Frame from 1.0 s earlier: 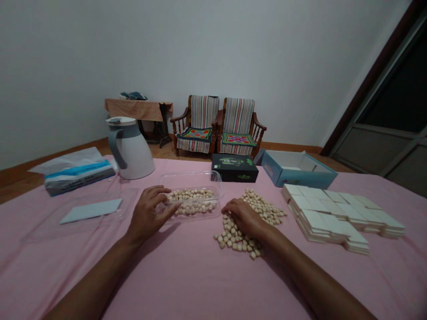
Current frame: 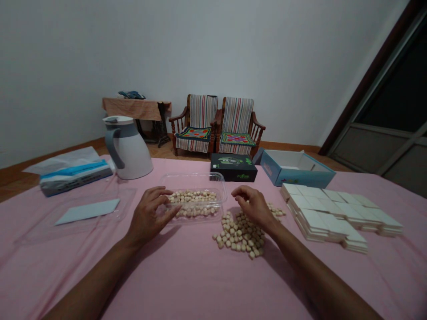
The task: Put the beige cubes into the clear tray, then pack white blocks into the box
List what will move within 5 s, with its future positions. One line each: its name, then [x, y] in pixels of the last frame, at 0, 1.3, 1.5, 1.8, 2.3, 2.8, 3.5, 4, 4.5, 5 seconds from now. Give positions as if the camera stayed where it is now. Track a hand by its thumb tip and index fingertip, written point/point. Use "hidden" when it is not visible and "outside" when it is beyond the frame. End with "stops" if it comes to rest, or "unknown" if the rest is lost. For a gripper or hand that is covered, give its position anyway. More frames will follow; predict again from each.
right hand: [238, 199]/[232, 197] [236, 196]/[230, 193] [238, 207]/[230, 208] [232, 221]/[219, 220] [232, 217]/[228, 219] [233, 218]/[228, 218] [235, 191]/[231, 190] [234, 220]/[225, 221] [237, 212]/[232, 211] [235, 193]/[230, 188]

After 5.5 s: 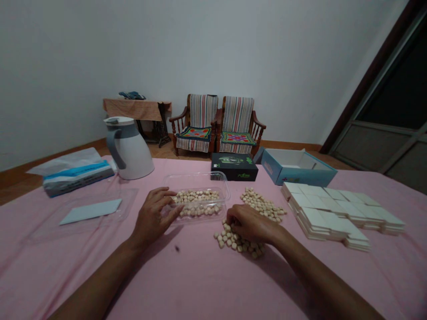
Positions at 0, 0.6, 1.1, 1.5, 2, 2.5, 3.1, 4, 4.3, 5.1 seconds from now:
left hand: [180, 207]/[175, 209] [180, 206]/[176, 209] [179, 207]/[175, 209] [179, 207]/[175, 208] [180, 207]/[175, 208] [180, 207]/[175, 208] [180, 207]/[176, 208] [181, 207]/[176, 209] [180, 207]/[175, 209] [175, 202]/[175, 197]
right hand: [237, 227]/[230, 228] [237, 199]/[232, 197] [235, 221]/[231, 222] [232, 200]/[230, 196] [232, 220]/[225, 221] [236, 220]/[230, 220] [233, 215]/[226, 219] [231, 199]/[231, 198] [232, 202]/[228, 205] [232, 228]/[224, 230]

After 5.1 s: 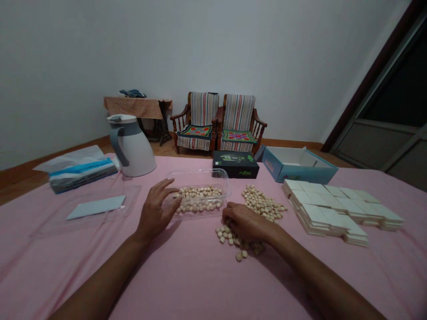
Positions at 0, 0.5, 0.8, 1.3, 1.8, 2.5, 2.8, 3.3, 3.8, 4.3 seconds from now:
left hand: [178, 198]/[178, 193] [167, 189]/[174, 183] [172, 191]/[176, 183] [175, 192]/[177, 183] stops
right hand: [234, 223]/[226, 225] [223, 192]/[218, 189] [245, 195]/[241, 197] [246, 208]/[242, 211] [248, 193]/[245, 187] [243, 209]/[238, 210] [242, 212]/[238, 215] [242, 215]/[237, 213] [243, 204]/[240, 202] [247, 207]/[242, 207]

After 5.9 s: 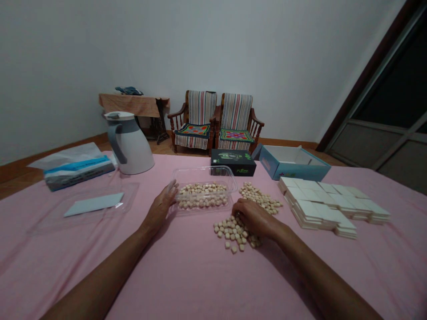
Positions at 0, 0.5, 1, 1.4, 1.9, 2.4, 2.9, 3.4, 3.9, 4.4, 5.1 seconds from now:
right hand: [242, 216]/[234, 218] [242, 195]/[237, 190] [246, 206]/[239, 209] [242, 215]/[234, 218] [243, 192]/[238, 185] [240, 215]/[232, 215] [238, 218]/[233, 219] [237, 208]/[235, 209] [241, 194]/[237, 191] [235, 221]/[227, 223] [236, 196]/[234, 193]

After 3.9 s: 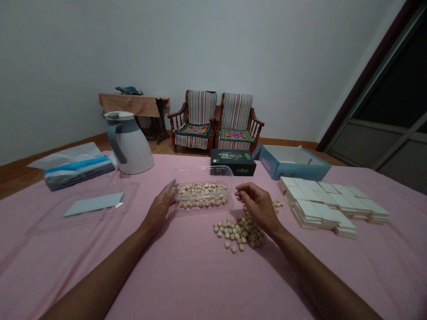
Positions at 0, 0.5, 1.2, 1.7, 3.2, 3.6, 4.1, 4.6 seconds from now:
right hand: [241, 194]/[236, 191] [234, 221]/[227, 223] [236, 196]/[234, 193] [240, 210]/[234, 211] [240, 204]/[234, 204] [230, 225]/[221, 225] [235, 203]/[231, 201] [237, 207]/[231, 208]

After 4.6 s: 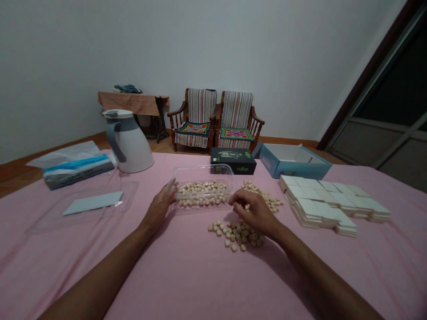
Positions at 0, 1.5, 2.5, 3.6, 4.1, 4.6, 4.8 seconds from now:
right hand: [237, 206]/[231, 207] [228, 215]/[221, 215] [237, 195]/[233, 190] [239, 193]/[236, 184] [225, 220]/[215, 217] [223, 226]/[216, 226] [223, 228]/[217, 227]

